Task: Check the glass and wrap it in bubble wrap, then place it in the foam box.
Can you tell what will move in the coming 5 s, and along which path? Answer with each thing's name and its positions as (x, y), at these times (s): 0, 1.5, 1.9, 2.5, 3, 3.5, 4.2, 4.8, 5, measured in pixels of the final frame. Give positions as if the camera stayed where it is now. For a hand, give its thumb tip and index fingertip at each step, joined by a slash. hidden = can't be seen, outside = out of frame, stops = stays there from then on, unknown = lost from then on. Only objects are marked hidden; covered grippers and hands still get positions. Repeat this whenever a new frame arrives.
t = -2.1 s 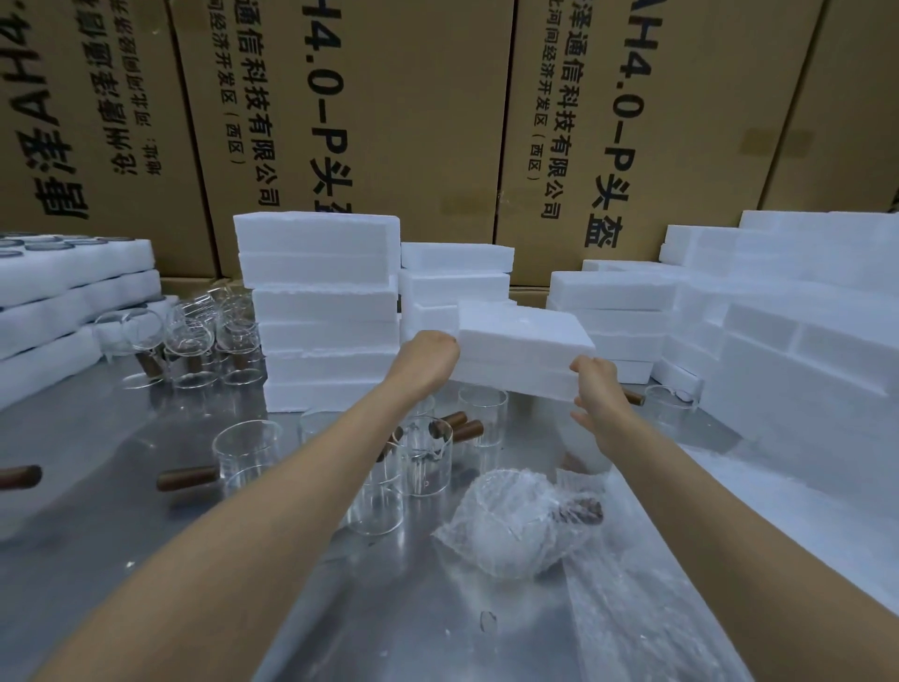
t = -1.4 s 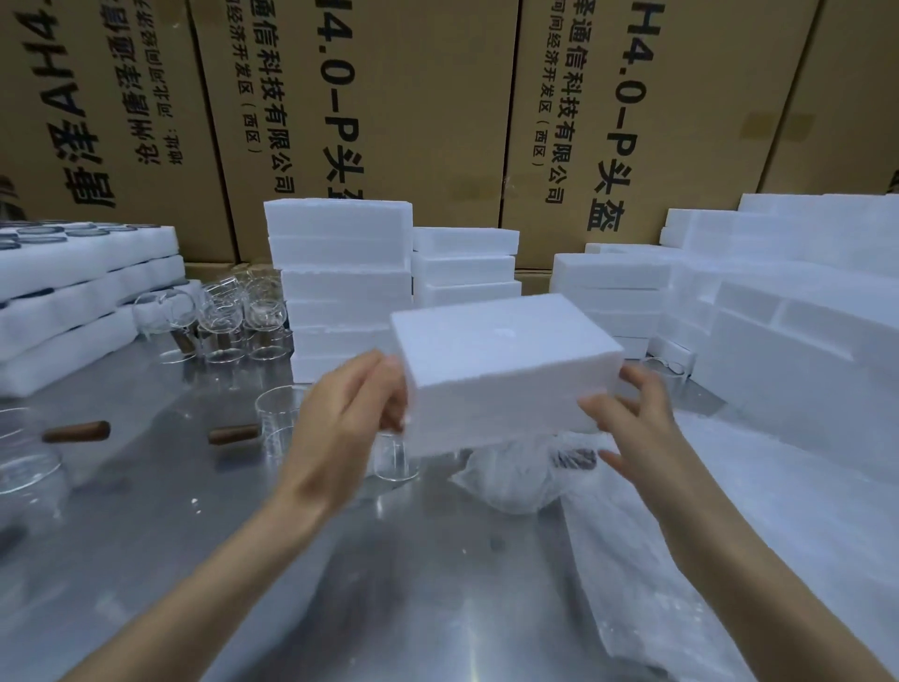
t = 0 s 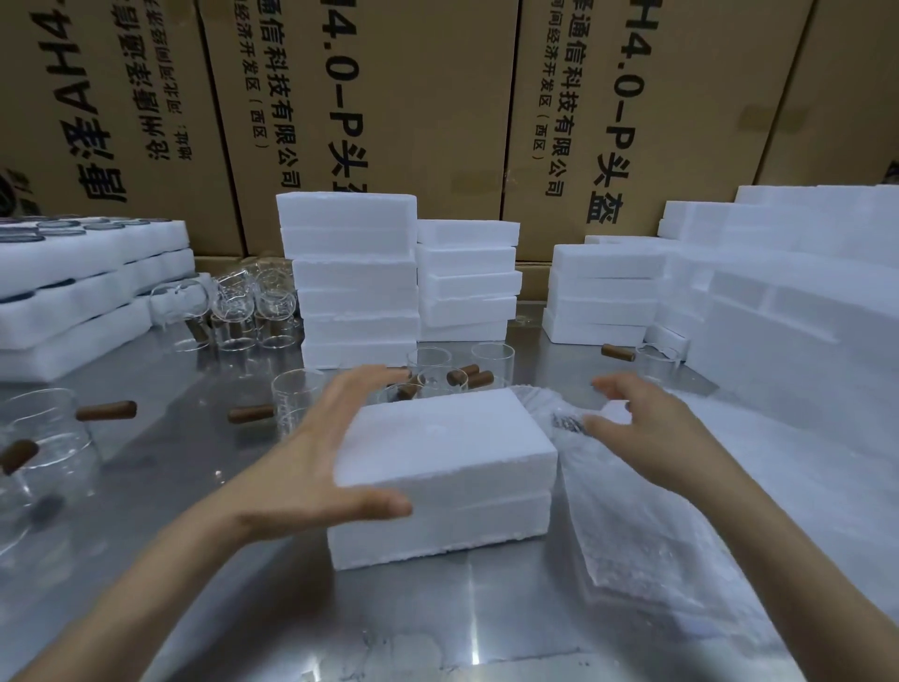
white foam box lid: (442, 446) (311, 332) (380, 371) (432, 450) (433, 456) (429, 453) (594, 247) (626, 184) (616, 203)
white foam box base: (442, 523) (442, 523) (442, 523) (442, 523) (436, 534) (433, 535) (592, 297) (626, 213) (616, 232)
bubble-wrapped glass with wooden handle: (548, 413) (401, 461) (412, 466) hidden hidden hidden hidden hidden hidden
left hand: (412, 516)/(417, 371) (261, 365)/(304, 347) (331, 409)/(349, 366) (397, 492)/(410, 411) (364, 461)/(353, 374) (355, 449)/(393, 455) (542, 228)/(537, 243) (607, 188)/(603, 194) (588, 205)/(595, 213)
right hand: (574, 409)/(585, 377) (427, 445)/(433, 450) (464, 409)/(456, 386) (521, 417)/(510, 396) (523, 434)/(504, 382) (503, 427)/(510, 380) (651, 230)/(645, 243) (679, 160)/(665, 187) (666, 189)/(657, 210)

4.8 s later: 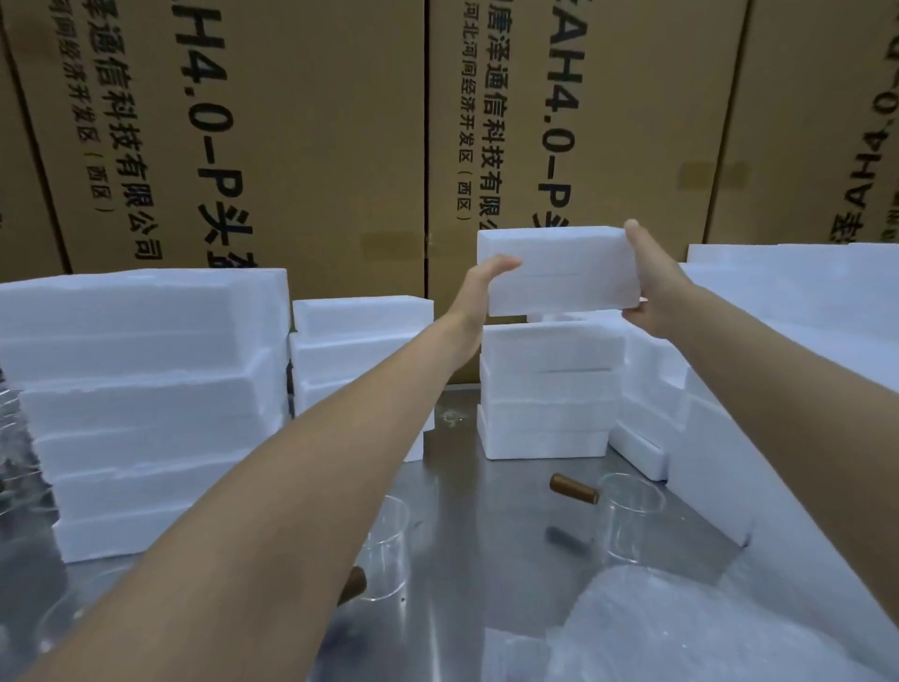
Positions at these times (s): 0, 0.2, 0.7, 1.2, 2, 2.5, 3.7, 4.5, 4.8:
white foam box lid: (558, 253) (550, 276) (549, 288) stops
white foam box base: (562, 293) (554, 315) (553, 325) stops
glass cup with wooden handle: (627, 516) (627, 516) (627, 516) (627, 516) (487, 518) outside outside outside outside
left hand: (531, 260)/(530, 265) (513, 279)/(524, 290) (520, 299)/(524, 308) (503, 301)/(470, 302) outside/(435, 593) outside/(375, 680) outside/(373, 619) outside/(358, 645) outside/(357, 650)
right hand: (625, 220)/(611, 253) (613, 256)/(605, 281) (616, 265)/(615, 301) (603, 276)/(643, 301) (440, 472)/(489, 492) (417, 634)/(416, 656) (472, 614)/outside (482, 625)/outside (461, 632)/outside

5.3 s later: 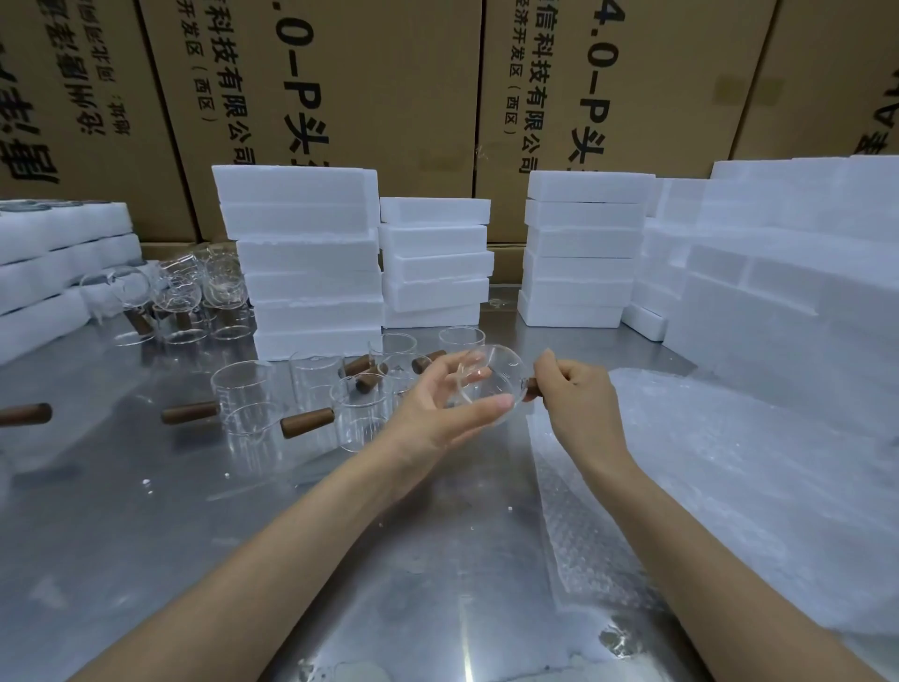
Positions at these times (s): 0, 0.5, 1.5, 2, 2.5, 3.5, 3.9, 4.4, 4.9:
glass cup with wooden handle: (492, 380) (494, 379) (471, 378) (493, 375) (510, 362) (469, 389) (474, 382) (464, 362) (509, 367)
left hand: (514, 400)/(491, 353) (537, 435)/(500, 335) (515, 377)/(486, 338) (475, 337)/(496, 321) (533, 391)/(501, 316) (499, 410)/(471, 374) (503, 429)/(485, 357) (514, 394)/(451, 322) (493, 397)/(484, 312)
right hand: (545, 351)/(530, 403) (544, 373)/(534, 401) (511, 378)/(516, 422) (518, 396)/(524, 416) (508, 410)/(525, 422) (515, 368)/(515, 418) (502, 404)/(545, 420) (505, 348)/(495, 365) (531, 326)/(497, 358)

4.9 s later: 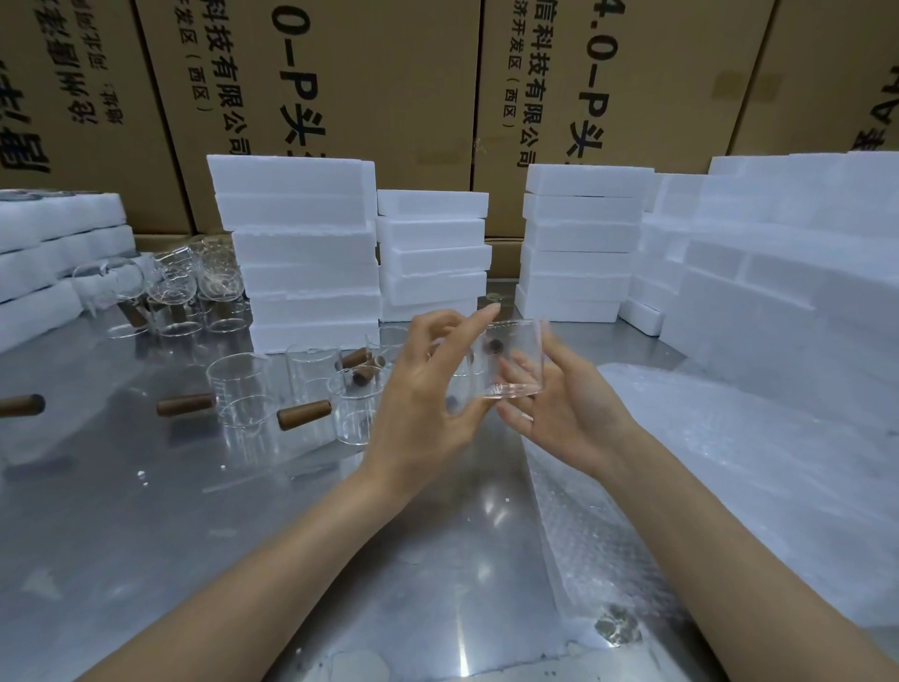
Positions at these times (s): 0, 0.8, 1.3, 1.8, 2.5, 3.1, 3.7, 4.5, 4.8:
glass cup with wooden handle: (507, 359) (488, 355) (496, 354) (487, 349) (474, 380) (480, 414) stops
bubble wrap sheet: hidden hidden hidden hidden hidden hidden (635, 469) (507, 324) (503, 315)
left hand: (491, 390)/(483, 304) (483, 385)/(474, 313) (505, 397)/(471, 312) (504, 389)/(476, 297) (492, 395)/(467, 352) (507, 429)/(469, 367) (485, 365)/(474, 333) (454, 338)/(467, 319) (438, 327)/(437, 312)
right hand: (529, 318)/(495, 350) (497, 339)/(474, 344) (510, 343)/(471, 362) (479, 356)/(487, 342) (513, 348)/(513, 356) (536, 359)/(521, 355) (637, 394)/(617, 389) (541, 309)/(543, 273) (556, 300)/(581, 296)

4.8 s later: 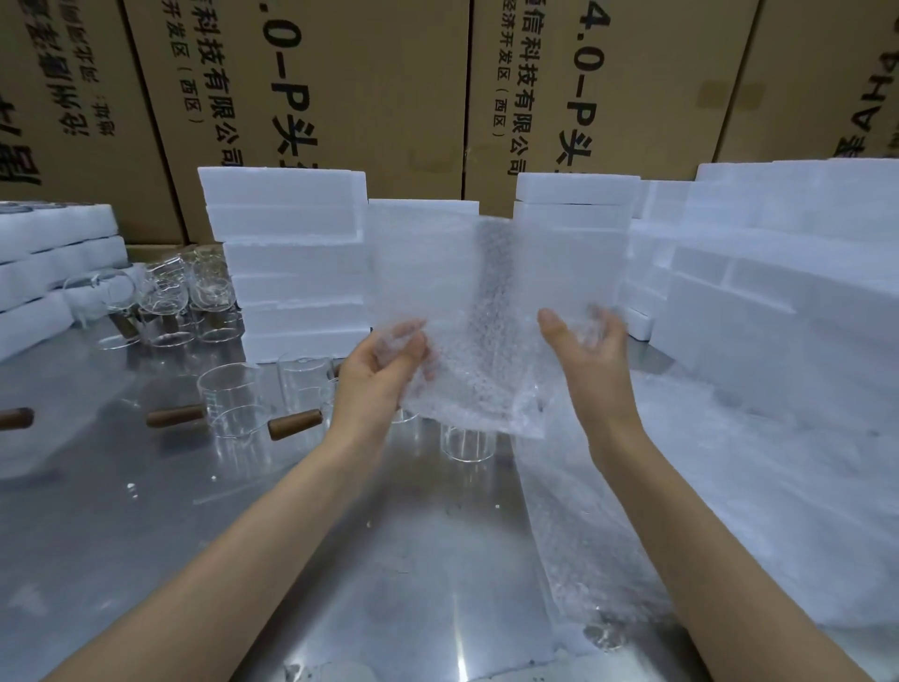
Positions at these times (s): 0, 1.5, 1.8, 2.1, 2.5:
glass cup with wooden handle: (469, 433) (461, 427) (460, 421) (485, 412) (470, 391)
bubble wrap sheet: (492, 323) (443, 358) (434, 346) (444, 340) (449, 351)
left hand: (427, 336)/(426, 320) (396, 319)/(386, 329) (373, 312)/(361, 335) (380, 321)/(368, 342) (406, 331)/(402, 339)
right hand: (543, 308)/(568, 303) (504, 392)/(523, 428) (490, 361)/(494, 416) (524, 362)/(522, 393) (505, 326)/(504, 371)

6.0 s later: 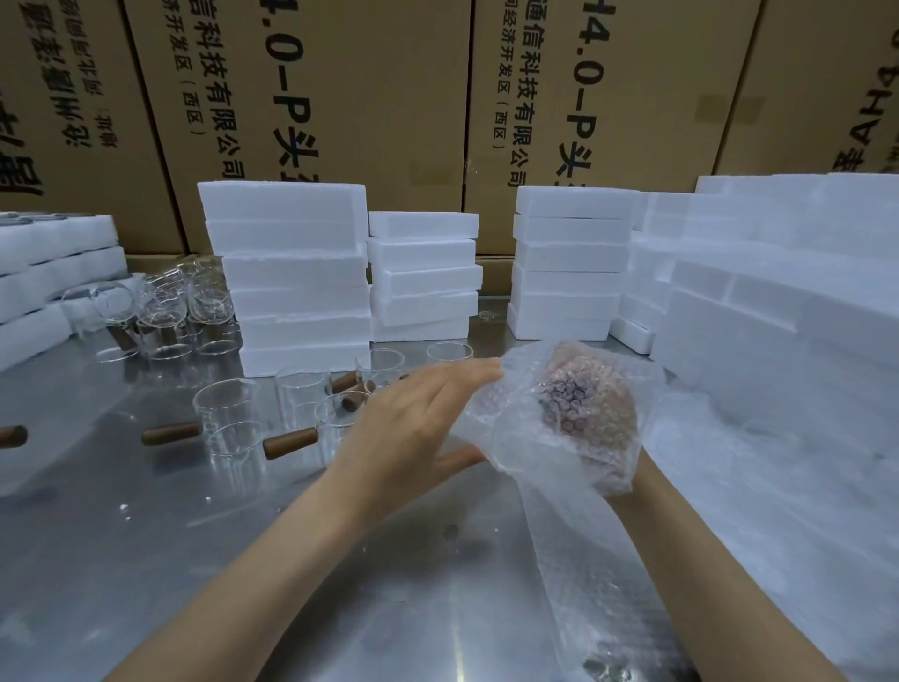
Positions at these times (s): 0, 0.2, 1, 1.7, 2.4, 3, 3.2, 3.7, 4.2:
glass cup with wooden handle: hidden (502, 435) (484, 394) (471, 462) (460, 456) (448, 456) (441, 460) (468, 452) (466, 446)
bubble wrap sheet: hidden (558, 428) (484, 342) (473, 408) (462, 408) (442, 422) (445, 427) (476, 439) (469, 436)

